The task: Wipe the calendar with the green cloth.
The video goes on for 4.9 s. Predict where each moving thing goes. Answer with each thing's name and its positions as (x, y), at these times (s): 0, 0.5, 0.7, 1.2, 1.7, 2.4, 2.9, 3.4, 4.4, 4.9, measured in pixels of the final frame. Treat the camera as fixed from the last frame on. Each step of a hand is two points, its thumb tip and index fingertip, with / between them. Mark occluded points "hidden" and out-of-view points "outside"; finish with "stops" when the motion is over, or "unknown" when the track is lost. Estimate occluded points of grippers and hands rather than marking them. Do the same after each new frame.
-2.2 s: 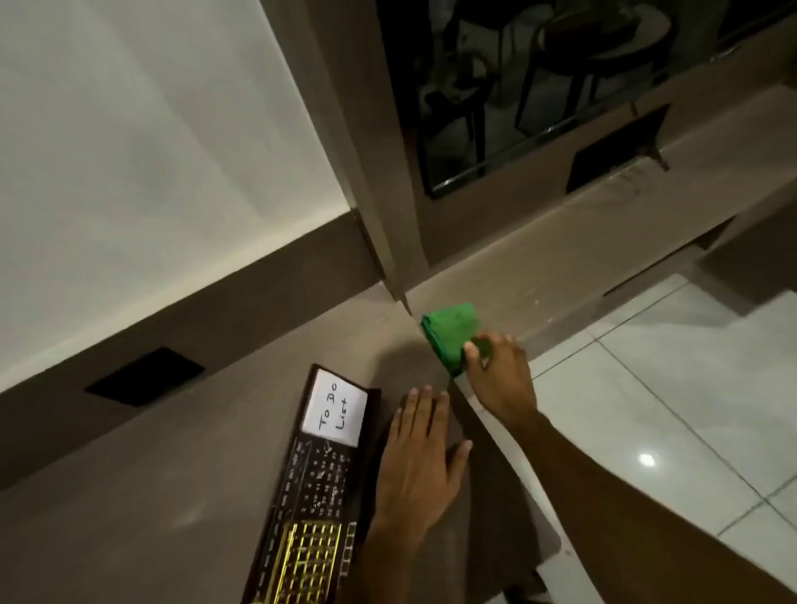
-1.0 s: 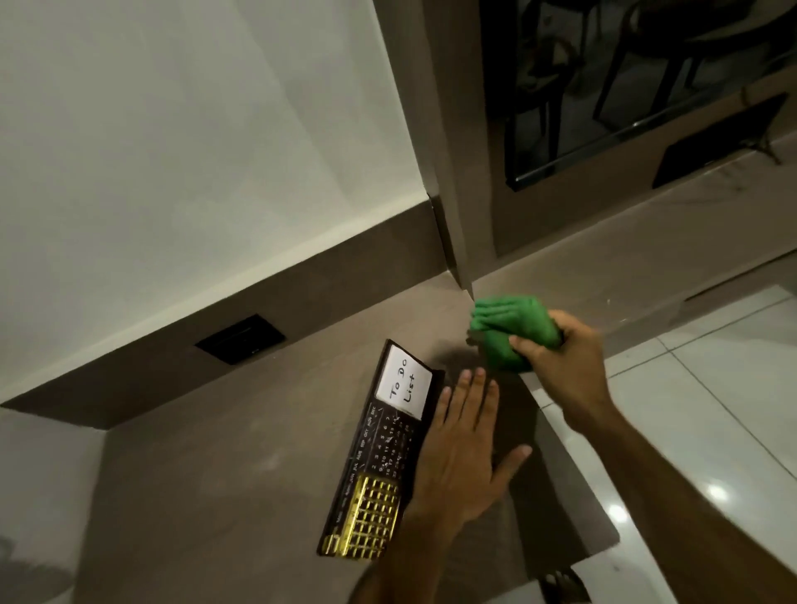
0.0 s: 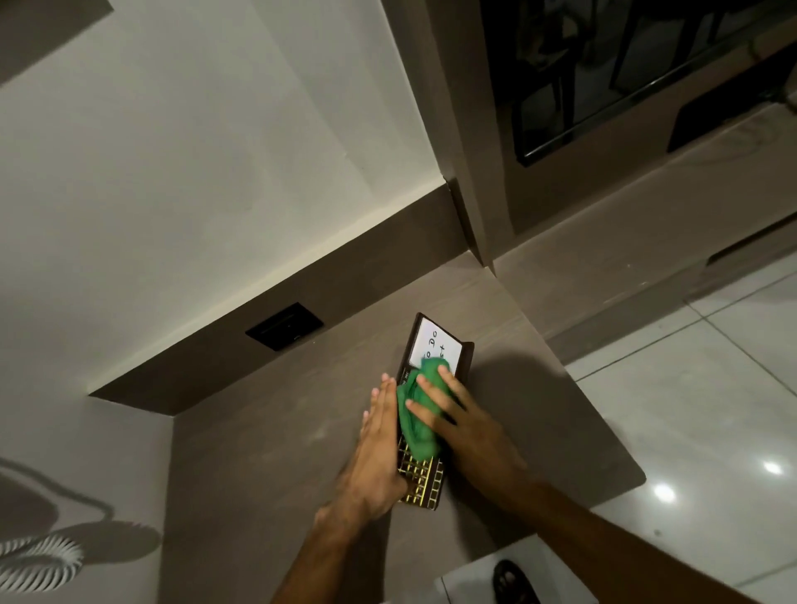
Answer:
green cloth: (423, 407) (430, 399) (417, 409) (431, 389) (435, 417) (439, 403) (439, 439) (459, 381) (461, 378) (470, 344)
left hand: (417, 474)/(389, 377) (423, 470)/(389, 374) (420, 472)/(388, 375) (425, 473)/(389, 374) (425, 478)/(388, 374) (435, 476)/(390, 371) stops
right hand: (441, 437)/(412, 401) (447, 431)/(423, 380) (432, 428)/(404, 393) (446, 410)/(424, 371) (452, 435)/(430, 396) (457, 446)/(431, 384) (457, 471)/(427, 424) (468, 434)/(451, 391) (459, 413)/(451, 362) (460, 380)/(462, 324)

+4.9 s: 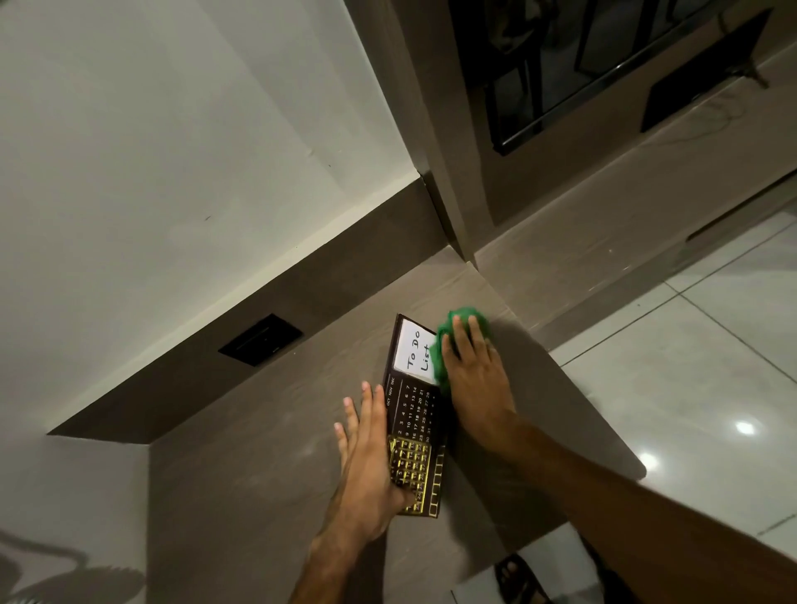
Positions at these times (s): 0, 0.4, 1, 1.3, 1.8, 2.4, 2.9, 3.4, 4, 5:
green cloth: (458, 346) (440, 461) (440, 475) (447, 358) (457, 359) (451, 412) (446, 439) (441, 450) (417, 353) (413, 402)
left hand: (432, 487)/(374, 381) (434, 487)/(373, 380) (429, 486)/(372, 382) (427, 486)/(372, 382) (430, 486)/(373, 381) (431, 487)/(374, 381) (434, 480)/(369, 379) (423, 475)/(372, 375) (401, 476)/(369, 392) (412, 485)/(357, 405)
right hand: (450, 383)/(448, 325) (454, 532)/(434, 459) (450, 548)/(432, 469) (462, 384)/(444, 335) (468, 413)/(455, 362) (454, 466)/(437, 413) (453, 503)/(434, 450) (471, 485)/(441, 437) (440, 377)/(401, 339) (428, 437)/(402, 385)

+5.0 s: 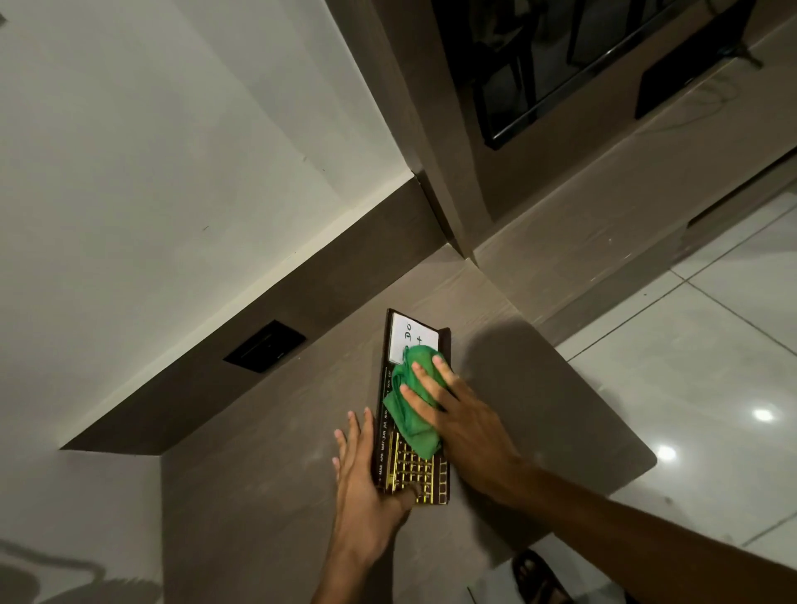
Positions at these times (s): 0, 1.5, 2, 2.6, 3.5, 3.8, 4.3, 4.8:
green cloth: (417, 401) (402, 382) (436, 412) (402, 387) (442, 310) (449, 407) (459, 352) (465, 313)
right hand: (434, 435)/(406, 384) (405, 412)/(382, 374) (447, 454)/(422, 398) (416, 424)/(385, 376) (455, 337)/(429, 292) (454, 437)/(431, 389) (457, 393)/(452, 330) (458, 348)/(462, 290)

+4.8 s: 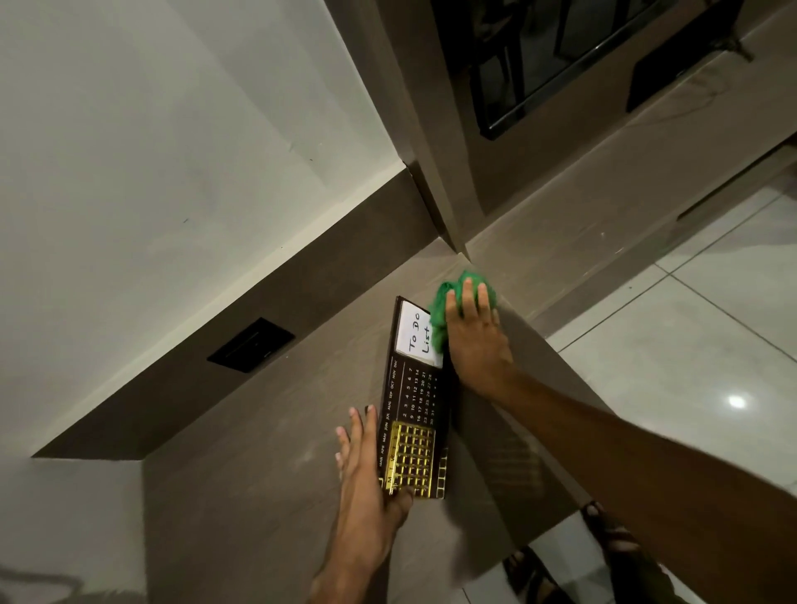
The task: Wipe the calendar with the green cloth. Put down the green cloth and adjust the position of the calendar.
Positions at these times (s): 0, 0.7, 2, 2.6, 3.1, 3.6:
green cloth: (458, 309) (449, 487) (510, 253) (510, 262) stops
brown desk calendar with to-do note: (416, 400) (420, 397) (419, 402) (417, 396) (344, 406) (330, 389)
left hand: (404, 490)/(362, 405) (418, 488)/(350, 405) (566, 395)/(517, 345) (437, 465)/(381, 386) (341, 441)/(246, 421) (318, 429)/(233, 395)
right hand: (452, 345)/(455, 286) (466, 508)/(434, 468) (507, 282)/(500, 245) (441, 338)/(423, 311) (418, 366)/(405, 350) (411, 366)/(398, 343)

